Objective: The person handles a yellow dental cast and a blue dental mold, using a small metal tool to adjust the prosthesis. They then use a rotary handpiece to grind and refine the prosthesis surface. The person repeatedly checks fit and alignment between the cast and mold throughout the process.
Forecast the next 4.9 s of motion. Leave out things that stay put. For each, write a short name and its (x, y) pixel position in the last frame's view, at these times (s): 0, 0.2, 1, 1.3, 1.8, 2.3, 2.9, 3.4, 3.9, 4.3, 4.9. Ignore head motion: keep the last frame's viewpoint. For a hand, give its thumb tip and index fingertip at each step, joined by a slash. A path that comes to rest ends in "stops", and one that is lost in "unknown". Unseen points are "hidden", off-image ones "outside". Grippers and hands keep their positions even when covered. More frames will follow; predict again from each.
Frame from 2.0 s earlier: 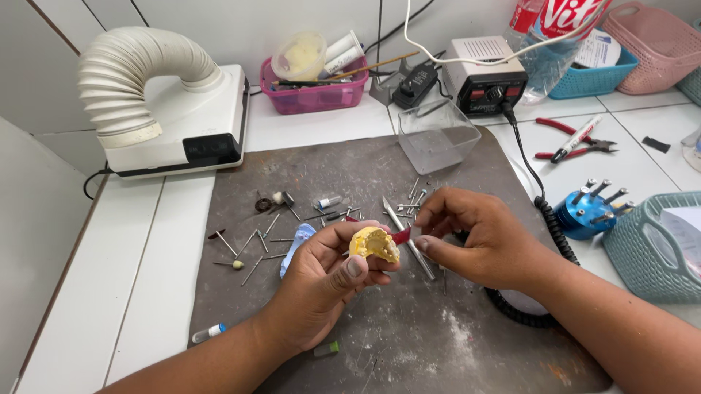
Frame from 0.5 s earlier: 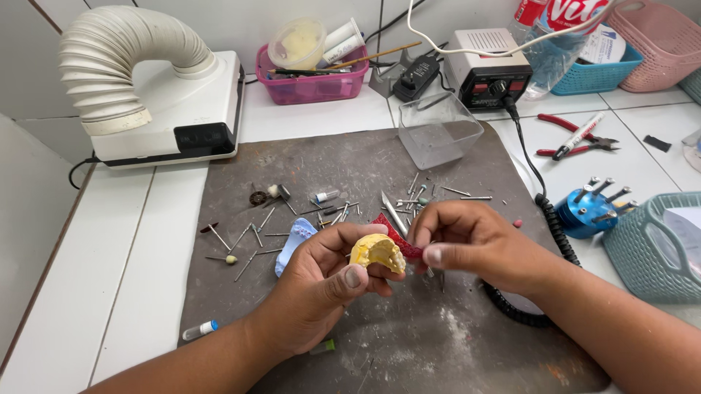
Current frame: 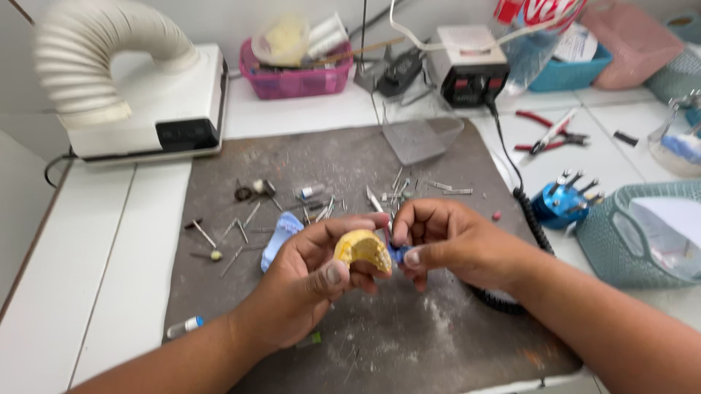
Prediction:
yellow dental cast: (363, 251) (363, 254) (386, 271) (399, 291) (364, 240) (366, 233) (364, 231) (372, 238) (373, 240) (374, 242) (279, 190)
blue and red articulating paper strip: (399, 254) (394, 210) (399, 250) (411, 269) (408, 227) (406, 216) (400, 218) (402, 227) (404, 231) (404, 234) (307, 172)
left hand: (336, 266)/(370, 235) (342, 271)/(375, 234) (380, 289)/(394, 254) (392, 315)/(406, 279) (358, 249)/(368, 225) (347, 244)/(370, 225) (343, 246)/(364, 218) (355, 264)/(373, 221) (361, 266)/(381, 227) (364, 268)/(380, 227) (261, 239)/(278, 169)
right hand: (409, 258)/(400, 242) (416, 226)/(410, 206) (409, 233)/(396, 217) (410, 233)/(400, 228) (430, 214)/(434, 211) (430, 213)/(436, 209) (425, 218)/(430, 214) (425, 225)/(431, 220) (424, 236)/(429, 233) (423, 242)/(429, 236) (377, 280)/(374, 247)

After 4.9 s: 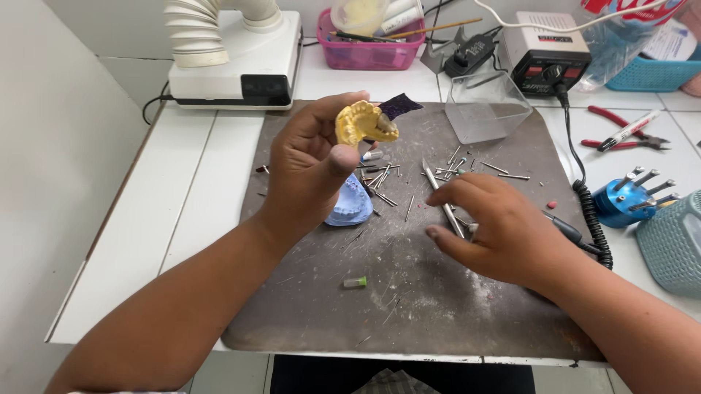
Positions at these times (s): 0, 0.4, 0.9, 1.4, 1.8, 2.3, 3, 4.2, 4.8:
yellow dental cast: (365, 123) (360, 135) (351, 133) (393, 160) (395, 164) (401, 166) (403, 195) (395, 172) (395, 172)
blue and red articulating paper strip: (394, 108) (385, 125) (374, 121) (422, 152) (424, 156) (430, 158) (424, 187) (431, 173) (431, 173)
blue dental mold: (349, 202) (348, 214) (439, 240) (501, 246) (495, 228) (481, 219) (485, 226) (458, 244) (442, 231)
left hand: (347, 161)/(363, 106) (334, 165)/(362, 115) (325, 157)/(354, 116) (371, 178)/(395, 146) (378, 175)/(398, 151) (398, 170)/(403, 159) (409, 191)/(401, 180) (423, 247)/(436, 236) (436, 233)/(452, 223)
right hand: (431, 234)/(433, 202) (360, 243)/(332, 190) (451, 278)/(422, 195) (523, 282)/(477, 185) (512, 255)/(468, 185) (499, 262)/(472, 177) (505, 272)/(472, 174) (458, 296)/(450, 190) (433, 282)/(453, 185)

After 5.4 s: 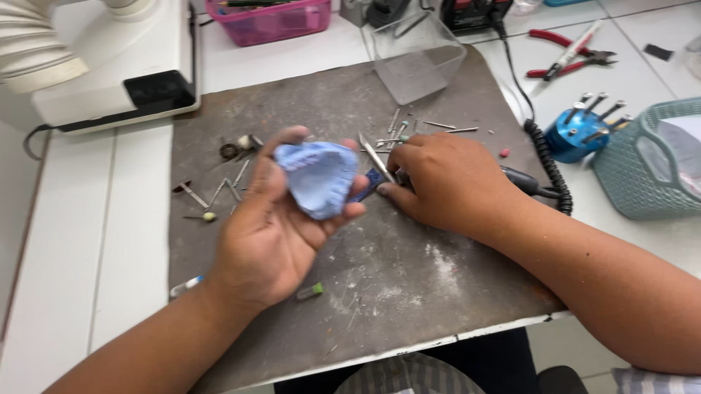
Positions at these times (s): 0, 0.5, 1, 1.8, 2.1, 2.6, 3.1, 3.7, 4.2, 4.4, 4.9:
blue dental mold: (318, 177) (347, 227) (359, 217) (353, 226) (357, 235) (356, 237) (354, 238) (354, 241) (359, 242) stops
silver craft knife: (381, 166) (419, 123) (493, 212) (498, 222) (487, 213) (488, 235) (486, 241) (486, 235) (477, 233) (478, 235) (473, 230)
left hand: (265, 162)/(303, 133) (307, 220)/(333, 185) (331, 234)/(336, 199) (320, 188)/(373, 182) (337, 208)/(382, 196) (355, 230)/(382, 204) stops
right hand: (389, 187)/(402, 171) (437, 149)/(432, 123) (448, 244)/(452, 202) (434, 234)/(428, 201) (422, 229)/(427, 205) (407, 239)/(430, 223) (399, 240)/(420, 222) (395, 230)/(421, 225) (395, 232)/(415, 229) (397, 232)/(417, 232) (394, 227)/(422, 229)

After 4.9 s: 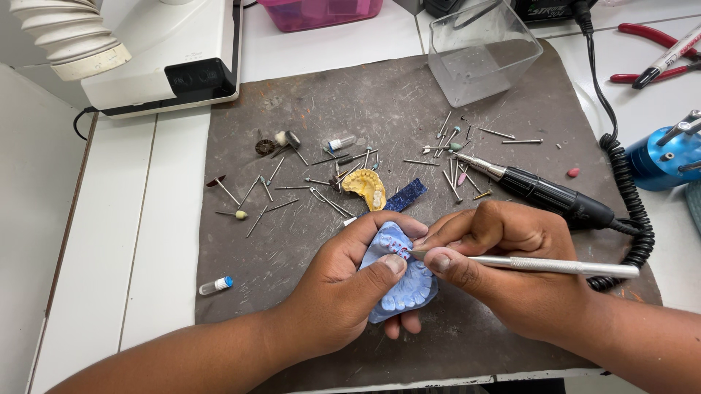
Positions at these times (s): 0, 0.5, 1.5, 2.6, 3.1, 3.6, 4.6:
blue dental mold: (399, 274) (311, 211) (244, 185) (115, 161) (125, 179) (181, 196) (342, 272)
silver craft knife: (528, 264) (509, 238) (380, 195) stops
thin metal dental carver: hidden hidden hidden hidden (255, 4) (395, 9) (496, 162)
left hand: (400, 257)/(423, 232) (295, 196)/(318, 155) (203, 174)/(234, 131) (63, 170)/(80, 123) (88, 181)/(96, 136) (132, 196)/(151, 147) (310, 229)/(369, 221)
right hand: (440, 260)/(472, 265) (447, 227)/(460, 213) (466, 230)/(444, 216) (322, 98)/(321, 72) outside outside (457, 180)/(472, 155)

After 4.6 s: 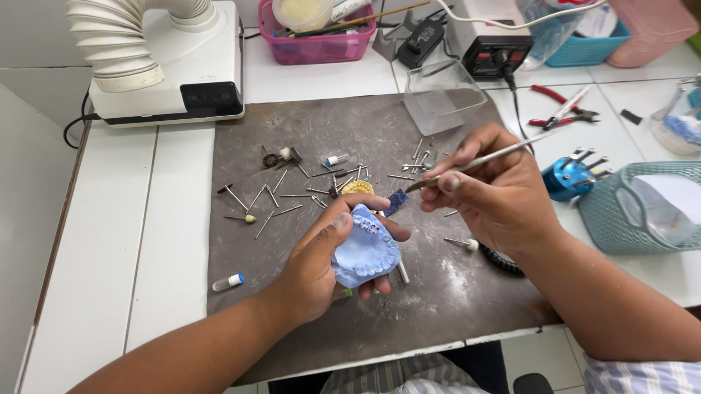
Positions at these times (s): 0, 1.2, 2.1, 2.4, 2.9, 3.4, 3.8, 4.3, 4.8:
blue dental mold: (365, 247) (383, 241) (384, 241) (384, 244) stops
thin metal dental carver: (482, 162) (474, 232) (473, 230) (475, 230) (483, 224) (476, 231) stops
left hand: (342, 210)/(385, 208) (383, 230)/(391, 210) (383, 226)/(394, 207) (383, 230)/(394, 210) (389, 234)/(404, 214) (387, 233)/(396, 219) stops
right hand: (454, 175)/(464, 158) (419, 238)/(441, 223) (415, 233)/(429, 228) (418, 237)/(434, 237) (434, 231)/(446, 228) (423, 235)/(437, 231) (422, 235)/(438, 234) (423, 241)/(442, 239) (422, 238)/(438, 234)

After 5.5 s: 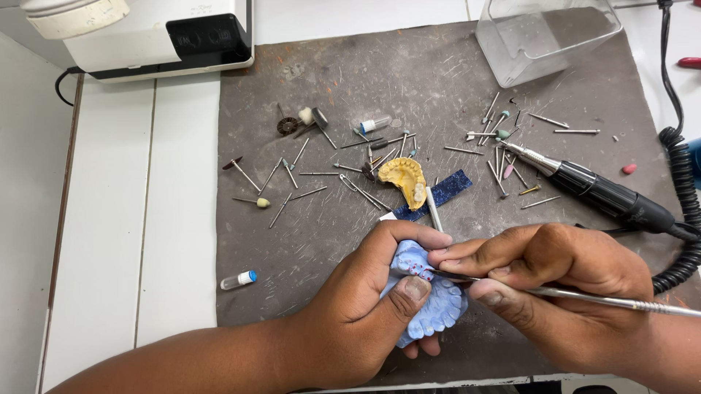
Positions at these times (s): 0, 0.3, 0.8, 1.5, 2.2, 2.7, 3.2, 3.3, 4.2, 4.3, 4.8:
thin metal dental carver: (570, 294) (567, 301) (567, 307) (566, 313) (575, 313) (570, 323) (570, 312) (571, 311) (578, 285) (576, 281) (568, 268)
left hand: (422, 281)/(442, 247) (421, 281)/(440, 247) (422, 283)/(443, 248) (420, 283)/(440, 249) (423, 286)/(443, 249) (424, 287)/(442, 252) (425, 292)/(444, 242) (426, 289)/(450, 239) (432, 285)/(456, 249) stops
right hand: (483, 293)/(508, 292) (481, 294)/(514, 295) (477, 297)/(515, 300) (477, 300)/(516, 297) (481, 300)/(517, 296) (478, 317)/(518, 303) (480, 308)/(512, 299) (477, 306)/(507, 294) (472, 293)/(496, 292) (469, 292)/(501, 291) (469, 280)/(498, 284)

